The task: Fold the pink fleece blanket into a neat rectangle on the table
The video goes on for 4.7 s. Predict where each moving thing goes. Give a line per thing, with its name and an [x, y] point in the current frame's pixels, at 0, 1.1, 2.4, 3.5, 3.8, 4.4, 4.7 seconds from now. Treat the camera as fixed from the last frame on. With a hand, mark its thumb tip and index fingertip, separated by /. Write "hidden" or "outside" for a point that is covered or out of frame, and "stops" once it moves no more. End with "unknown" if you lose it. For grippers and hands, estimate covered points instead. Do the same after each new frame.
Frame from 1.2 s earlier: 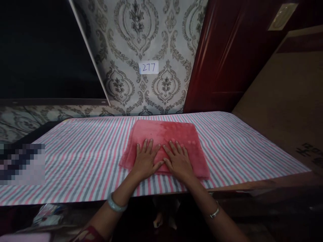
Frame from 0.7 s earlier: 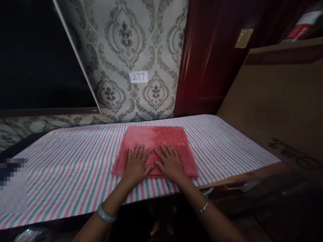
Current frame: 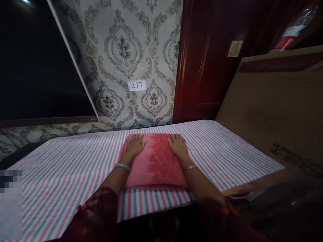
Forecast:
pink fleece blanket: [156, 160] [156, 162] [156, 160] [156, 162] [155, 164] [156, 165] [154, 145]
left hand: [145, 140]/[143, 134] [139, 141]/[137, 137] [146, 164]/[143, 151] [122, 168]/[115, 156] [110, 188]/[109, 171] [116, 186]/[120, 174] [99, 129]/[101, 127]
right hand: [169, 138]/[171, 134] [169, 141]/[172, 136] [157, 165]/[158, 153] [191, 164]/[194, 152] unknown

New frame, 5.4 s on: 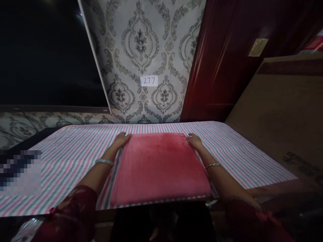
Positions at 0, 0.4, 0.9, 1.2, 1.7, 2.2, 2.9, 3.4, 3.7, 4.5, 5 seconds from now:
left hand: [136, 132]/[130, 133] [152, 145]/[147, 136] [152, 144]/[147, 136] [144, 142]/[139, 136] [142, 142]/[138, 136] [128, 151]/[125, 148] [130, 149]/[125, 147] [131, 151]/[126, 145] [128, 153]/[124, 145] [128, 167]/[121, 153] [128, 154]/[123, 150]
right hand: [184, 133]/[184, 132] [165, 141]/[167, 136] [166, 141]/[167, 136] [167, 141]/[168, 136] [167, 141]/[168, 135] [190, 151]/[191, 146] [186, 150]/[186, 143] unknown

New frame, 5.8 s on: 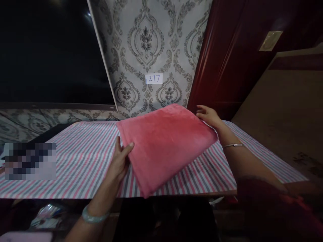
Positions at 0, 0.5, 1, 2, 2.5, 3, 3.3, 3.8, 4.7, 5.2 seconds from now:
pink fleece blanket: [164, 145] [163, 158] [166, 160] [163, 161] [163, 151] [160, 148] stops
left hand: [135, 144]/[125, 136] [143, 161]/[142, 157] [149, 166]/[147, 161] [142, 138]/[143, 140] [145, 130]/[145, 127] [138, 143]/[138, 144] [138, 148]/[131, 144] [139, 158]/[132, 150] [149, 160]/[151, 156] [149, 159]/[150, 156]
right hand: [196, 116]/[194, 109] [200, 165]/[198, 167] [187, 172]/[180, 171] [194, 153]/[193, 155] [191, 135]/[191, 132] [185, 141]/[185, 141] [188, 152]/[187, 146] [192, 159]/[192, 152] [189, 166]/[184, 158] [184, 178]/[179, 172]

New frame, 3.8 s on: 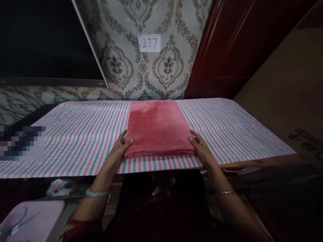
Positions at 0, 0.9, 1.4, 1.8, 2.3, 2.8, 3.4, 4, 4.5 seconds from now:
left hand: [135, 138]/[127, 130] [145, 140]/[147, 135] [145, 139]/[147, 135] [144, 139]/[146, 135] [148, 147]/[151, 136] [166, 153]/[170, 149] [168, 150]/[170, 150] [170, 152]/[174, 148] [168, 150]/[171, 150]
right hand: [189, 137]/[189, 130] [186, 143]/[181, 136] [180, 154]/[175, 149] [179, 152]/[176, 147] [179, 147]/[175, 146] [179, 147]/[176, 146] [180, 146]/[177, 145] [182, 150]/[178, 147] [185, 151]/[181, 149]

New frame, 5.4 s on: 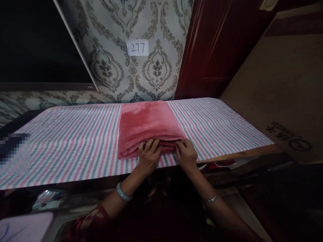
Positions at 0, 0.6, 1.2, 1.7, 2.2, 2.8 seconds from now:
left hand: [160, 149]/[162, 148] [152, 151]/[156, 141] [140, 156]/[147, 143] [118, 129]/[118, 129] [123, 119]/[122, 117] [125, 120]/[118, 116]
right hand: [178, 145]/[174, 143] [169, 144]/[166, 134] [169, 153]/[164, 143] [185, 124]/[184, 120] [171, 117]/[172, 115] [170, 118]/[172, 114]

